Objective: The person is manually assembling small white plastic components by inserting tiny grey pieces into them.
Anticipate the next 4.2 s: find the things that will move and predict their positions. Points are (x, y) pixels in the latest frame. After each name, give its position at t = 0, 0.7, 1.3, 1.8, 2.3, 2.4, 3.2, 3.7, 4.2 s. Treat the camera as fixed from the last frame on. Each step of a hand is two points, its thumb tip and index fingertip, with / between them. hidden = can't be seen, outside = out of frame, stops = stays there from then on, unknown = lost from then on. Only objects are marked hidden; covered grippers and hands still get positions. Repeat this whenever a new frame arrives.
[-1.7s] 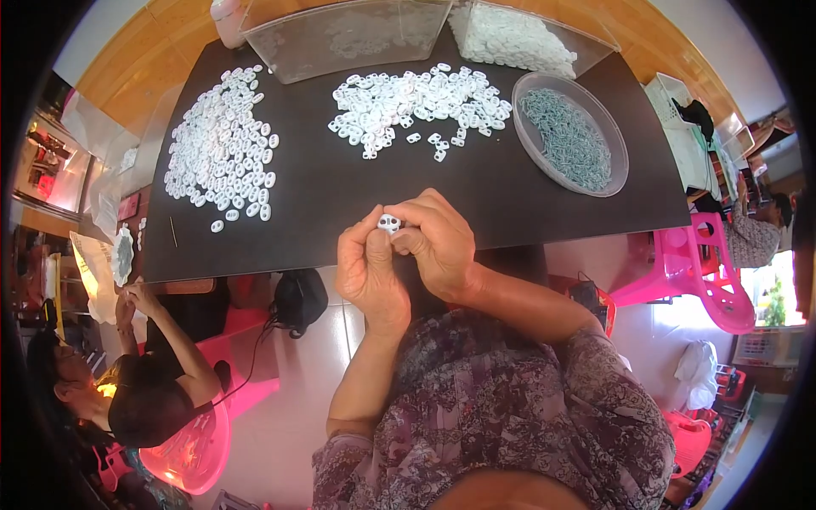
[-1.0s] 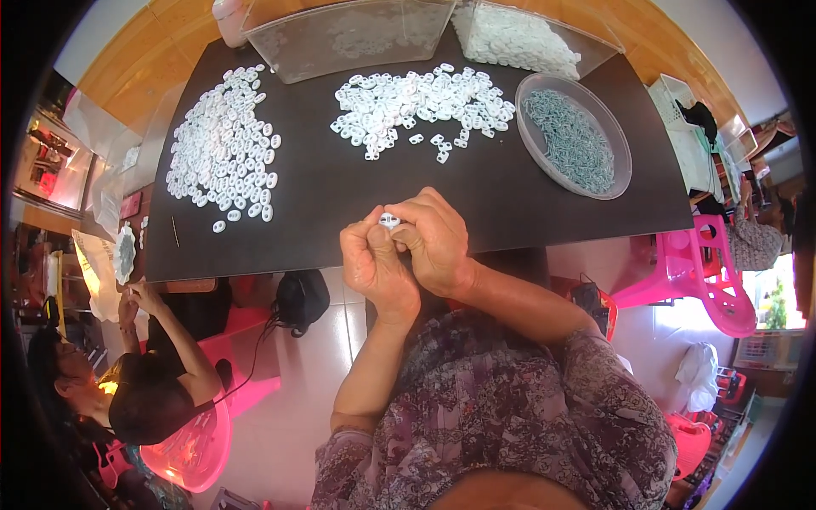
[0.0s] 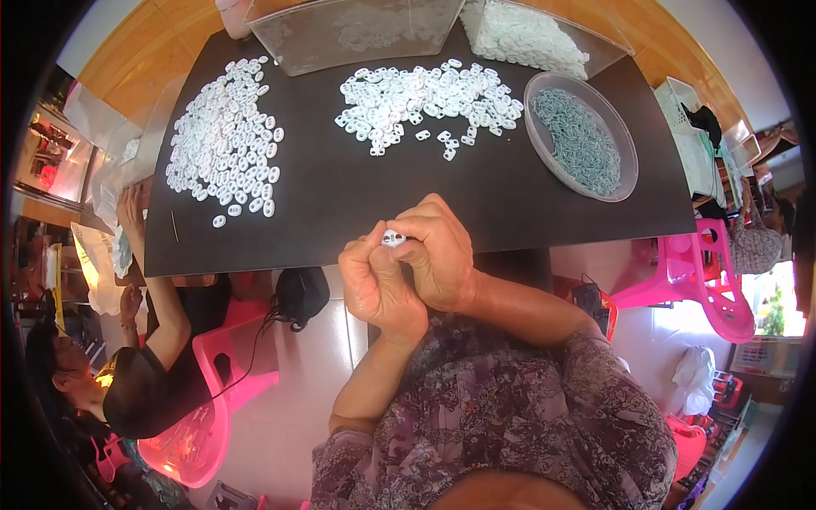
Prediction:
white plastic two-hole assembly: (393, 238) (482, 68) hidden hidden hidden hidden hidden hidden hidden
left hand: (378, 249)/(378, 232) (354, 149)/(355, 124) (399, 160)/(406, 142) (410, 163)/(415, 159) (416, 150)/(417, 146) (423, 164)/(419, 158) (469, 224)/(465, 220) (480, 212)/(478, 208) (474, 216)/(473, 204)
right hand: (388, 247)/(397, 226) (490, 81)/(489, 72) outside (512, 8)/outside (558, 135)/(557, 133) (560, 147)/(560, 145) (539, 149)/(538, 148) (548, 142)/(552, 140) (507, 201)/(501, 194)

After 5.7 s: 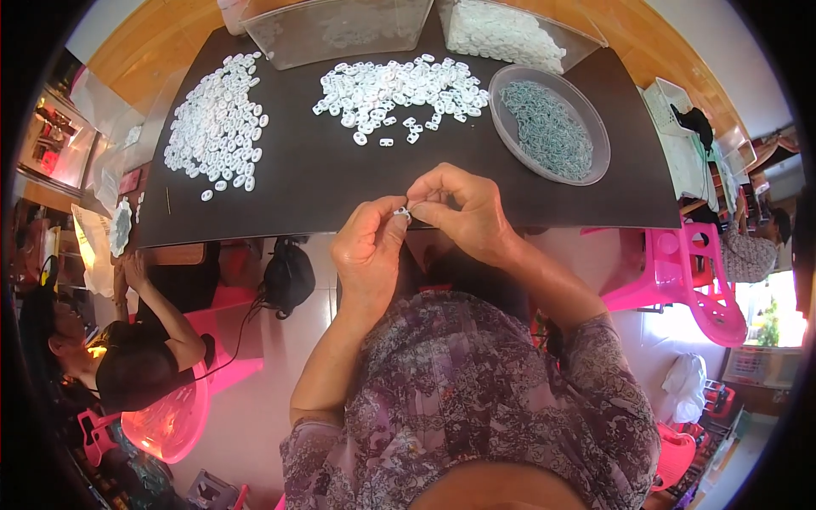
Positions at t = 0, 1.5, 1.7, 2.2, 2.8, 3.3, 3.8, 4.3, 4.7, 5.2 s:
small white plastic two-hole insert: (402, 214) (382, 212) (375, 208) (340, 197) (358, 192) (363, 199) (363, 200) (367, 198) (373, 196) (375, 196)
tiny grey pin: (412, 208) hidden hidden (346, 190) (364, 184) (368, 192) hidden hidden hidden hidden
white oval plastic shell: hidden hidden hidden hidden (371, 169) (371, 181) (369, 185) (368, 190) (374, 191) (375, 188)
left hand: (405, 217)/(400, 202) (389, 213)/(370, 196) (378, 208)/(363, 190) (342, 199)/(334, 180) (359, 192)/(358, 177) (365, 199)/(364, 185) (366, 198)/(361, 182) (363, 196)/(362, 181) (364, 195)/(366, 182) (367, 194)/(369, 181)
right hand: (417, 207)/(415, 194) (398, 209)/(398, 208) (389, 203)/(388, 201) (365, 143)/(371, 138) (381, 166)/(376, 162) (381, 180)/(377, 177) (378, 185)/(375, 181) (379, 201)/(373, 188) (384, 203)/(376, 182) (386, 199)/(378, 176)

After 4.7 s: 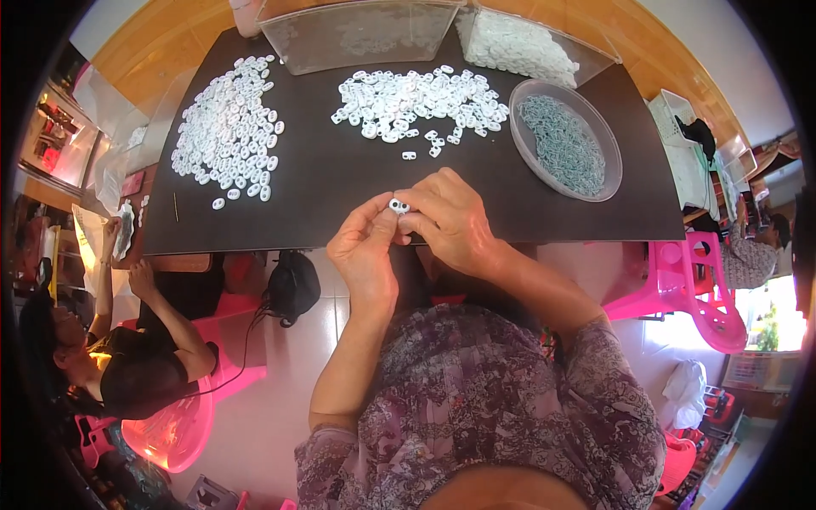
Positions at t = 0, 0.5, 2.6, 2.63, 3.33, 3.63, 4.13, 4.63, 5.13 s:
white oval plastic shell: (399, 205) (400, 203) (391, 210) (395, 209) (550, 16) hidden hidden hidden hidden
left hand: (388, 209)/(390, 195) (391, 208)/(393, 195) (371, 213)/(377, 206) (377, 211)/(383, 202) (403, 158)/(406, 156) (400, 161)/(403, 157) (427, 176)/(423, 177) (435, 196)/(432, 200) (435, 198)/(432, 202)
right hand: (408, 218)/(402, 197) (411, 214)/(405, 190) (396, 214)/(392, 197) (402, 212)/(397, 196) (551, 21)/(554, 13) (534, 30)/(534, 24) (532, 131)/(532, 132) (524, 136)/(526, 136) (533, 137)/(536, 138)

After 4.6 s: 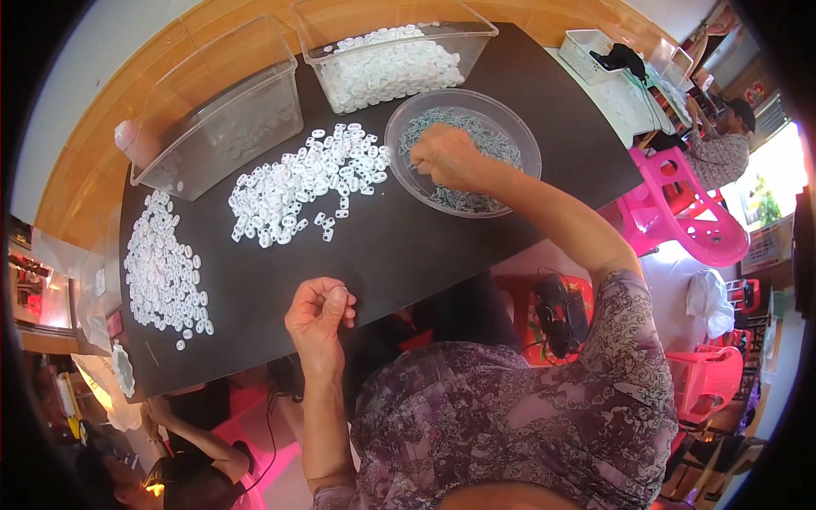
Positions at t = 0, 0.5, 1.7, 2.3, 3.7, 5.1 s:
small white plastic two-hole insert: hidden hidden hidden (323, 310) (320, 316) (305, 309)
tiny grey pin: hidden hidden hidden (332, 307) (321, 307) (311, 302)
left hand: (338, 284)/(339, 287) (339, 287)/(340, 289) (335, 291)/(333, 280) (327, 313)/(325, 302) (323, 321)/(318, 309) (306, 311)/(303, 300)
right hand: (421, 164)/(423, 163) (429, 162)/(432, 162) (412, 199)/(411, 194) (340, 303)/(337, 297) (329, 309)/(325, 299) (302, 217)/(299, 210)

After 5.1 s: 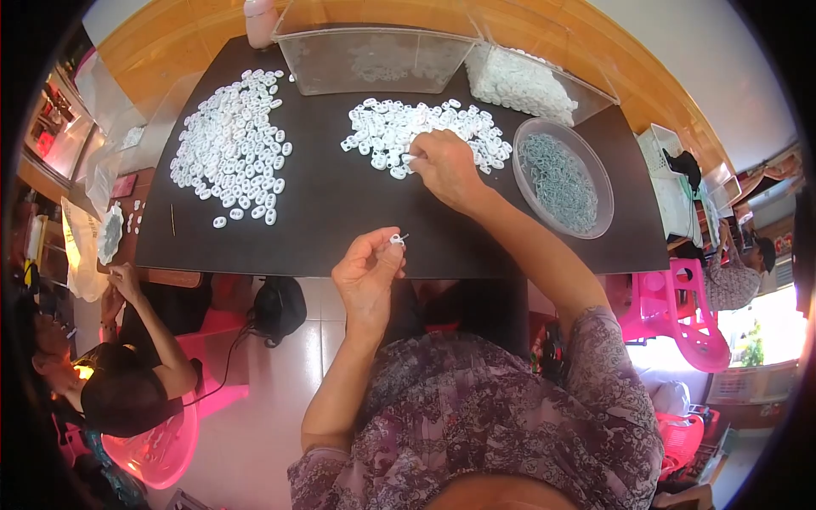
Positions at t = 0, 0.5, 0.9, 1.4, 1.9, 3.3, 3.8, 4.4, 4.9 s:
small white plastic two-hole insert: (396, 240) (393, 238) (396, 238) (394, 239) (392, 240) (400, 241) (416, 242) (441, 245) (447, 244)
white oval plastic shell: (408, 159) (416, 209) (411, 223) (404, 227) (402, 226) (402, 233) (414, 233) (441, 239) (448, 240)
left hand: (398, 241)/(396, 231) (395, 240)/(393, 229) (399, 238)/(397, 232) (396, 239)/(396, 234) (394, 239)/(394, 235) (401, 241)/(396, 227) (409, 236)/(406, 221) (437, 247)/(433, 225) (439, 244)/(438, 230)
right hand: (416, 162)/(417, 154) (425, 211)/(420, 205) (421, 223)/(416, 217) (415, 226)/(411, 219) (413, 228)/(408, 220) (414, 239)/(409, 232) (426, 249)/(421, 225) (448, 250)/(449, 230) (450, 250)/(457, 230)

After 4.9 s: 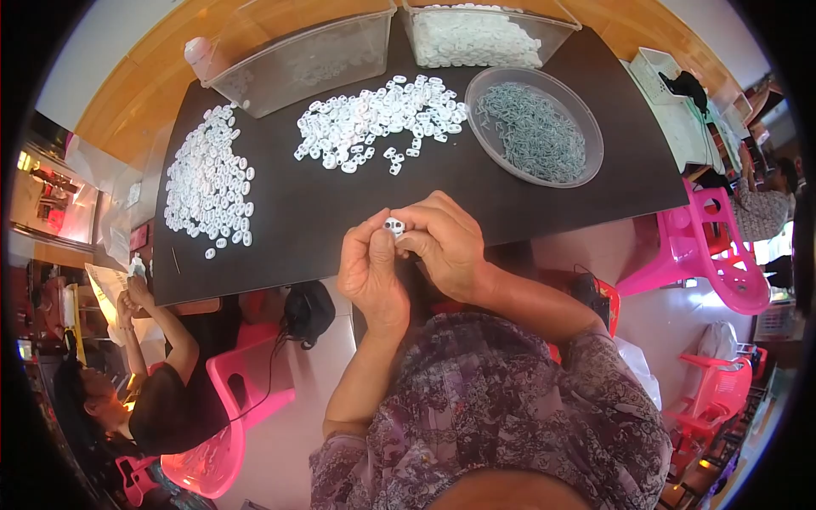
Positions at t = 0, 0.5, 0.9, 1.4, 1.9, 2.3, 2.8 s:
small white plastic two-hole insert: (394, 231) (392, 231) (388, 227) (376, 227) (368, 231) (365, 216) hidden
white oval plastic shell: (394, 226) (391, 228) (387, 225) (375, 222) (368, 229) (365, 215) hidden
left hand: (382, 232)/(385, 218) (382, 235)/(380, 220) (377, 231)/(378, 220) (361, 232)/(364, 220) (358, 239)/(357, 223) (352, 221)/(358, 212) (347, 223)/(335, 201)
right hand: (401, 235)/(400, 214) (399, 234)/(398, 214) (392, 230)/(394, 211) (383, 228)/(381, 206) (365, 234)/(372, 212) (364, 215)/(365, 203) (465, 30)/(465, 18)

